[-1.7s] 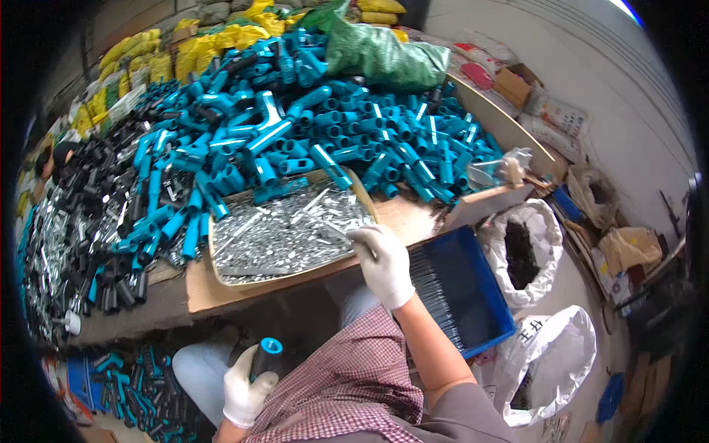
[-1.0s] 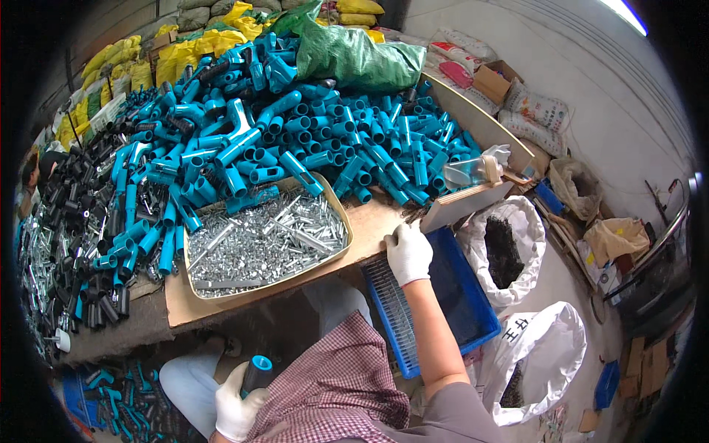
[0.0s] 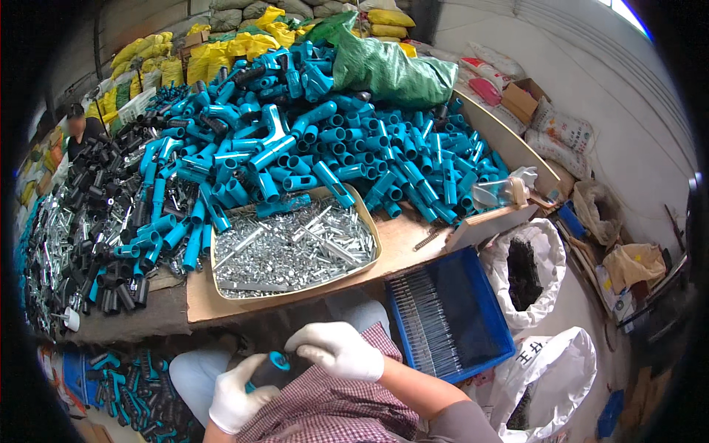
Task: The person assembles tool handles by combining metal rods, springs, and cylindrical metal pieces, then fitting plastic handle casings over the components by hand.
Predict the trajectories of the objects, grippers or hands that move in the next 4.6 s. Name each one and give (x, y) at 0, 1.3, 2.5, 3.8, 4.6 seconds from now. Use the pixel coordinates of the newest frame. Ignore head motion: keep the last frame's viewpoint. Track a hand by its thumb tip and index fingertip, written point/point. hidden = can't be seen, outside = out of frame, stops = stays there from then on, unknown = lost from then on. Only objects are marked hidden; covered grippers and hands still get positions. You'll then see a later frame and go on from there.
black and teal tool body with metal barrel: (269, 372) (253, 352) (233, 385) (250, 414) (252, 413)
coil spring: hidden (274, 330) (245, 357) hidden hidden
teal pistol-grip handle casing: hidden (321, 98) (285, 370) (292, 394) (298, 384)
left hand: (286, 392)/(262, 358) (263, 371)/(250, 335) (247, 404)/(226, 373) (261, 433)/(253, 403) (261, 414)/(249, 398)
right hand: (298, 356)/(290, 348) (321, 106)/(314, 92) (290, 393)/(276, 355) (298, 410)/(270, 386) (281, 343)/(267, 332)

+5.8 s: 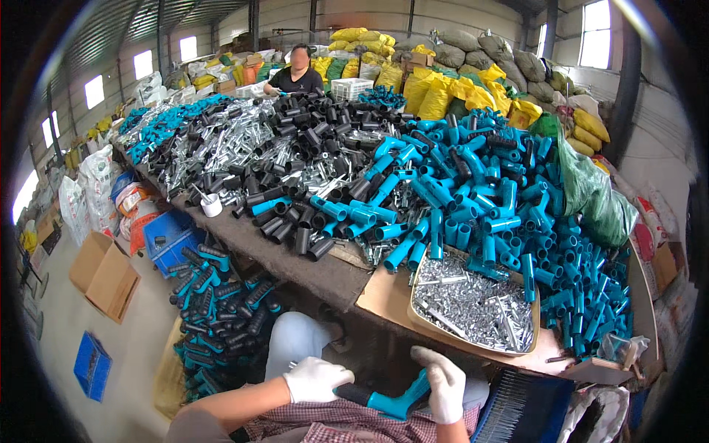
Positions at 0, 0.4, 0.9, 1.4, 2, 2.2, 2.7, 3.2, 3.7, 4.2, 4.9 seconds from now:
black and teal tool body with metal barrel: (346, 391) (369, 381) (375, 369) (363, 354) (356, 345) (357, 342) (352, 336) (351, 324) (354, 309) (352, 307) (360, 326)
teal pistol-grip handle casing: (403, 401) (390, 425) (380, 417) (371, 396) (363, 388) (363, 387) (361, 384) (358, 379) (359, 372) (373, 368) (369, 383)
teal slotted plastic tube: (399, 254) (399, 254) (399, 254) (399, 254) (399, 254) (399, 254) (399, 254) (399, 254) (399, 254) (399, 254) (350, 245)
left hand: (340, 399)/(349, 382) (362, 368)/(371, 357) (385, 258)/(394, 240) (392, 238)/(394, 233) (400, 230)/(399, 227) (405, 227)/(402, 226) (402, 228)/(400, 223) (406, 237)/(401, 234) (399, 253)/(393, 243) (380, 258)/(379, 238) (350, 267)/(352, 246)
right hand: (434, 363)/(421, 354) (367, 385)/(368, 370) (366, 383)/(365, 373) (356, 367)/(354, 361) (352, 357)/(348, 346) (351, 353)/(348, 351) (348, 346)/(341, 344) (348, 334)/(340, 334) (353, 315)/(341, 320) (356, 311)/(345, 317) (352, 337)/(351, 331)

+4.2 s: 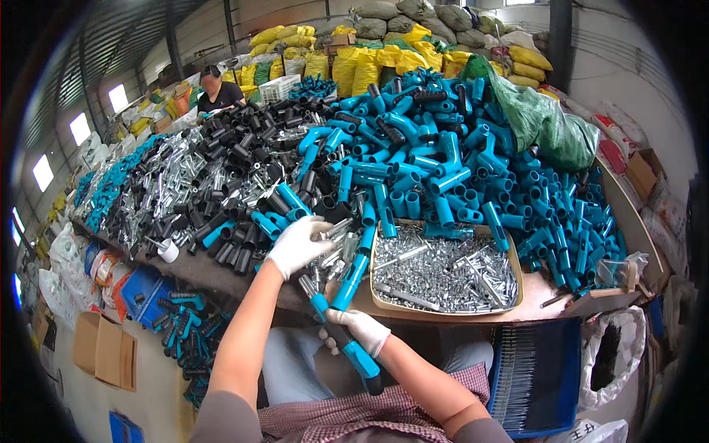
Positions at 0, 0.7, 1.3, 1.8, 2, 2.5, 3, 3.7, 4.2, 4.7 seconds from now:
black and teal tool body with metal barrel: (322, 308) (337, 324) (379, 363) (380, 369) (379, 362) (371, 382) (381, 391) (382, 395) (386, 392) (386, 388)
teal pistol-grip handle casing: (362, 362) (365, 378) (394, 407) (418, 391) (427, 384) (447, 377) (447, 384) (444, 386) (451, 382) (457, 380)
short metal nozzle: hidden hidden (317, 275) (317, 283) (315, 300) (324, 370) (336, 384) (331, 386) (328, 382) (339, 383)
teal slotted plastic tube: (350, 282) (297, 249) (279, 261) (277, 268) stops
left hand: (334, 252)/(330, 231) (307, 269)/(304, 247) (309, 286)/(306, 266) (315, 280)/(313, 275) (305, 295)/(307, 289) (329, 376)/(334, 368) (331, 395)/(339, 375) (342, 394)/(340, 382) (337, 394)/(342, 380) (338, 392)/(346, 375)
right hand: (326, 311)/(319, 319) (332, 338)/(331, 331) (371, 373)/(370, 344) (368, 378)/(371, 352) (368, 372)/(372, 348) (366, 393)/(364, 367) (366, 400)/(367, 381) (366, 409)/(364, 386) (369, 404)/(368, 382) (372, 400)/(372, 377)

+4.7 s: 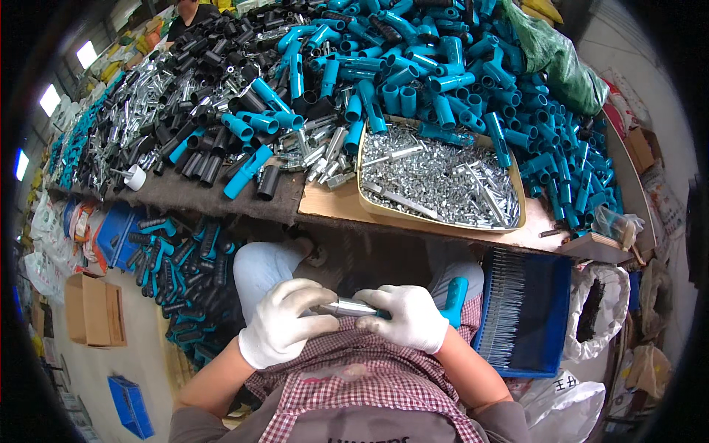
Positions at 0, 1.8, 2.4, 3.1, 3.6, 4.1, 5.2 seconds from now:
black and teal tool body with metal barrel: (374, 311) (353, 301) (371, 292) (371, 288) hidden hidden hidden
teal pistol-grip handle casing: (454, 305) (342, 300) (359, 286) (361, 285) hidden hidden (125, 253)
left hand: (321, 317)/(329, 296) (341, 320)/(337, 293) (363, 300)/(358, 279) (368, 295)/(362, 282) (356, 309)/(351, 304) (357, 303)/(353, 301) (134, 261)/(120, 253)
right hand: (359, 325)/(359, 297) (345, 299)/(345, 298) (357, 298)/(358, 296) (351, 276)/(352, 274) (344, 273)/(343, 270) (352, 276)/(353, 274) (384, 282)/(379, 282)

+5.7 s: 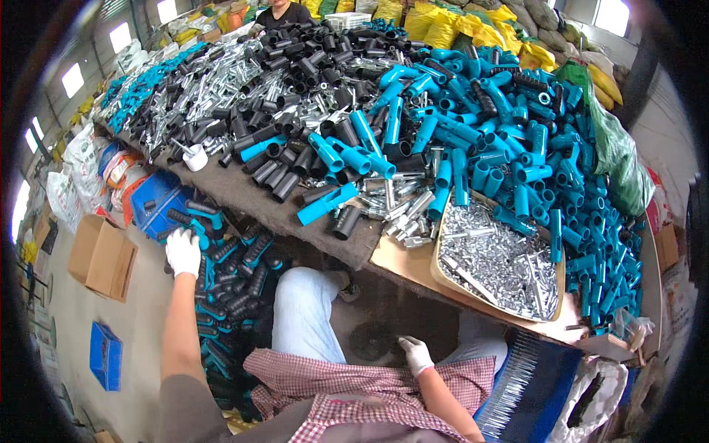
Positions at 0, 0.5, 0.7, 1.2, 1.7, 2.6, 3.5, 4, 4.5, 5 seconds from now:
cylindrical metal barrel: hidden hidden hidden hidden hidden (395, 215) (419, 183) (355, 313) (388, 349) (388, 325)
left hand: (198, 238)/(191, 230) (352, 257)/(355, 247) (364, 246)/(364, 242) (347, 212)/(346, 208) (363, 235)/(352, 209) (396, 217)/(388, 209) (411, 199)/(405, 191) (354, 299)/(375, 303) (398, 353)/(397, 317) (367, 302)/(362, 271)

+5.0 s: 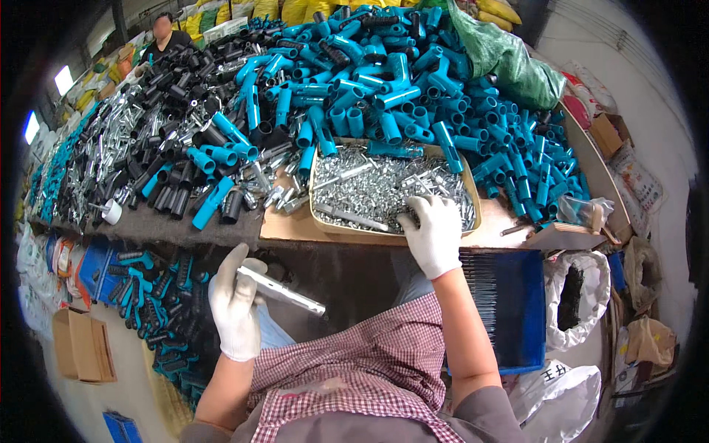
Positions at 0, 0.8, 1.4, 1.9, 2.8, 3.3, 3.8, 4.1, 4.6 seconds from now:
cylindrical metal barrel: (282, 291) (327, 312) (342, 334) (341, 329) (284, 290) (286, 317) (288, 324) (278, 328) (280, 332)
thin metal rod with cylindrical head: hidden hidden hidden (477, 298) (331, 323) (373, 299) (361, 298) (352, 303) (334, 309)
left hand: (244, 274)/(246, 252) (309, 315)/(311, 288) (341, 345)/(342, 328) (334, 340)/(336, 321) (285, 315)/(282, 291) (286, 335)/(279, 306) (281, 343)/(282, 319) (279, 344)/(278, 321) (284, 348)/(281, 324)
right hand: (406, 214)/(412, 204) (359, 311)/(347, 306) (459, 297)/(460, 292) (469, 308)/(471, 303) (334, 330)/(329, 317) (386, 300)/(383, 291) (372, 301)/(370, 290) (360, 307)/(357, 296) (333, 319)/(335, 305)

